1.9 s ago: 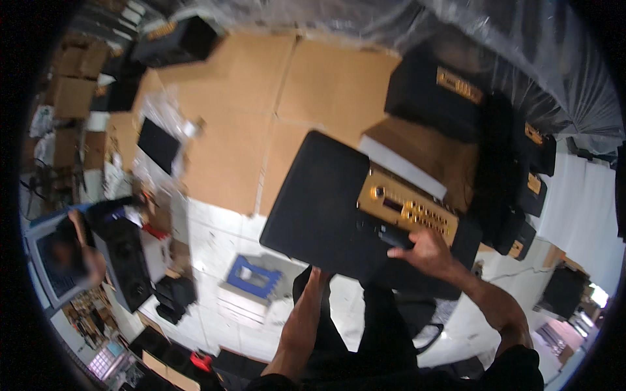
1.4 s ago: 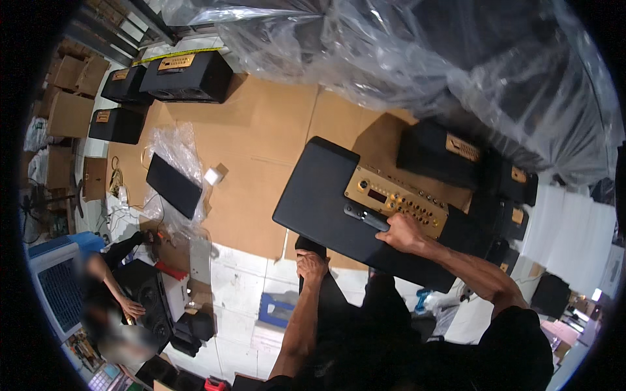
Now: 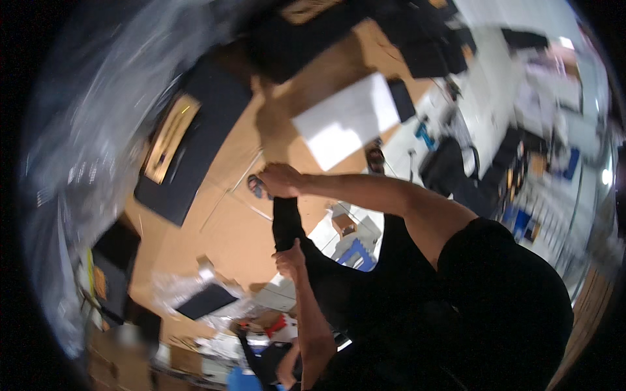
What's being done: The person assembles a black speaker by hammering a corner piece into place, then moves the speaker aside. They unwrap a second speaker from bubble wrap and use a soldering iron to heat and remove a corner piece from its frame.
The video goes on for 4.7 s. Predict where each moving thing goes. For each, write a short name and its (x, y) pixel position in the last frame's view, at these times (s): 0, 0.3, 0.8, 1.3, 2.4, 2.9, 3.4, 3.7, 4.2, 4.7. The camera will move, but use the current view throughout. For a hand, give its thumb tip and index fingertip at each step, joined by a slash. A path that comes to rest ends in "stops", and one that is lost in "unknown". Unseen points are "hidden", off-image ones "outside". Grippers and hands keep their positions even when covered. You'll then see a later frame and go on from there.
small black rounded speaker cover: (401, 99) (401, 99) (406, 111) (415, 112) (231, 77) (223, 74) (223, 74) (223, 74) hidden hidden
left hand: (298, 241)/(277, 259) (310, 245)/(283, 261) (325, 251)/(297, 262) (335, 258)/(314, 270) (312, 233)/(297, 249) (323, 233)/(307, 245) (309, 231)/(297, 243) (301, 226)/(294, 232) (295, 291)/(304, 284) (283, 294)/(286, 284)
right hand: (270, 184)/(271, 180) (383, 175)/(388, 180) (394, 124)/(401, 118) (411, 128)/(414, 127) (276, 71)/(270, 70) (295, 82)/(290, 80) (396, 184)/(402, 175) (328, 173)/(331, 169) (200, 178)/(211, 164) (139, 298)/(136, 290)

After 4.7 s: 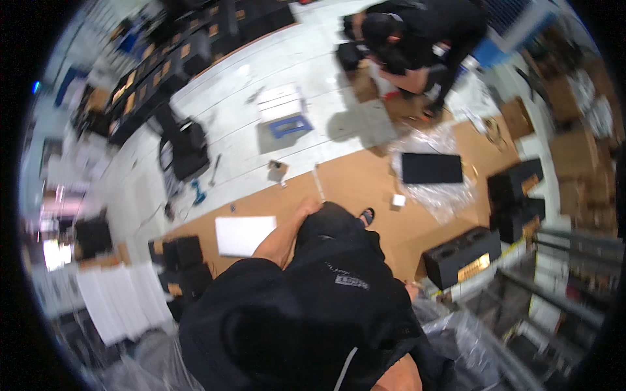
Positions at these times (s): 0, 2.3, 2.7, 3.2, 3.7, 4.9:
right hand: (408, 277)/(405, 281) (404, 232)/(402, 236) (434, 199)/(433, 206) (428, 179)/(427, 185) (432, 189)/(432, 196) (418, 215)/(417, 222)

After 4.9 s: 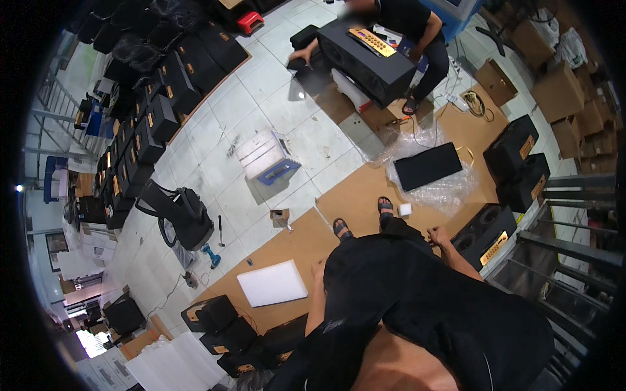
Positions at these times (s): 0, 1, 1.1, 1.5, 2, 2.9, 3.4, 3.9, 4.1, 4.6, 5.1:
flat black speaker grille panel: (427, 166) (427, 166) (420, 170) (422, 166) (458, 148) (334, 263) (322, 261) (320, 279) (323, 284) (337, 260) (341, 243)
left hand: (324, 258)/(325, 265) (339, 318)/(331, 325) (337, 319)/(329, 326) (346, 315)/(338, 325) (374, 305)/(365, 311) (345, 293)/(341, 289) (339, 283)/(330, 286) (334, 303)/(335, 302) (336, 308)/(337, 307) (353, 286)/(352, 286) (365, 270)/(364, 267)
right hand: (426, 229)/(427, 233) (402, 195)/(405, 202) (406, 192)/(406, 201) (413, 193)/(411, 197) (476, 148)/(473, 150) (347, 238)/(351, 238) (284, 256)/(297, 251) (332, 254)/(311, 247) (330, 254)/(314, 246) (402, 221)/(402, 210) (424, 222)/(425, 217)

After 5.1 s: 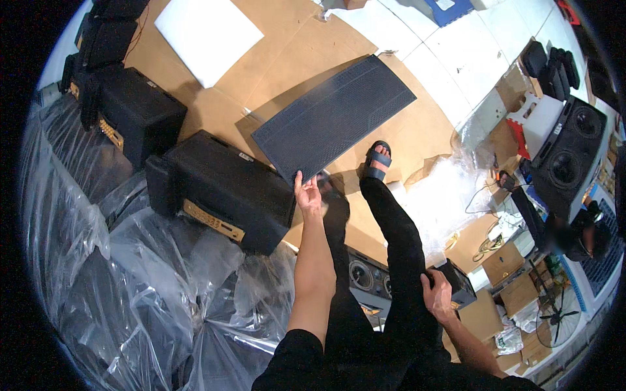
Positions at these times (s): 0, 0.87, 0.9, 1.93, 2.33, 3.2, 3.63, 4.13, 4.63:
flat black speaker grille panel: (333, 117) (338, 106) stops
left hand: (297, 174)/(300, 169) (322, 211)/(313, 197) (324, 211)/(315, 196) unknown
right hand: (424, 278)/(430, 274) (427, 265)/(431, 259) (434, 262)/(436, 256) (577, 139)/(571, 142) (585, 102)/(582, 106) unknown

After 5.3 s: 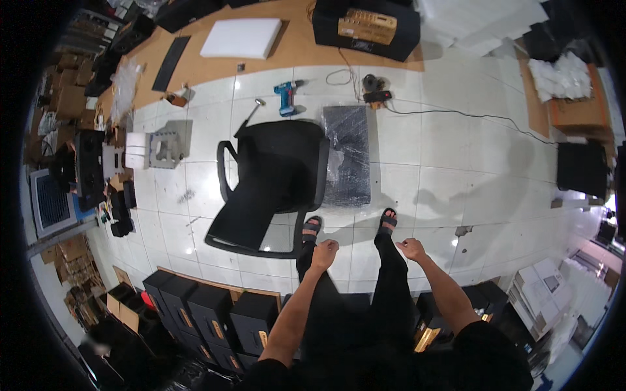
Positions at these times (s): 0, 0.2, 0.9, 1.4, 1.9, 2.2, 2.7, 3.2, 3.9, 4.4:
bubble-wrapped dark panel: (346, 156) (346, 156) (351, 155) (363, 156) (363, 156) (363, 156) (363, 156) (363, 156) (363, 156) hidden
left hand: (337, 245)/(337, 245) (349, 228)/(342, 226) (345, 204)/(330, 202) (374, 243)/(366, 240) (307, 304)/(304, 299) (279, 326)/(286, 319) (200, 308)/(207, 305) (162, 290)/(167, 290) (101, 211)/(107, 212) (100, 168)/(104, 171)
right hand: (397, 243)/(403, 246) (387, 225)/(393, 222) (371, 194)/(373, 194) (408, 215)/(414, 209) (377, 227)/(384, 223) (340, 210)/(351, 206) (225, 210)/(233, 205) (146, 202)/(151, 194) (141, 178)/(147, 180) (130, 122)/(134, 122)

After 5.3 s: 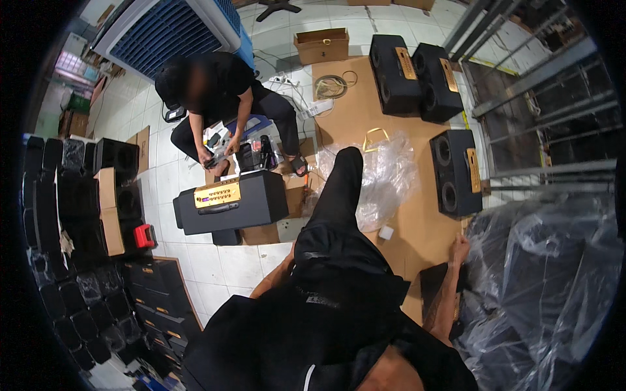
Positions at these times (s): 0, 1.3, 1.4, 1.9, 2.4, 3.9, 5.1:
black power plug with cord: hidden (285, 73) (285, 73) (288, 81) (289, 82) (303, 68) (328, 84)
left hand: (314, 241)/(312, 241) (328, 91)/(330, 95) (319, 88)/(318, 91) (310, 88)/(302, 87) (312, 88)/(301, 86) (334, 119)/(331, 124) (306, 190)/(313, 191)
right hand: (457, 235)/(455, 240) (314, 75)/(315, 74) (300, 79)/(299, 77) (292, 85)/(293, 83) (293, 84)/(294, 83) (314, 68)/(316, 64) (338, 78)/(335, 76)

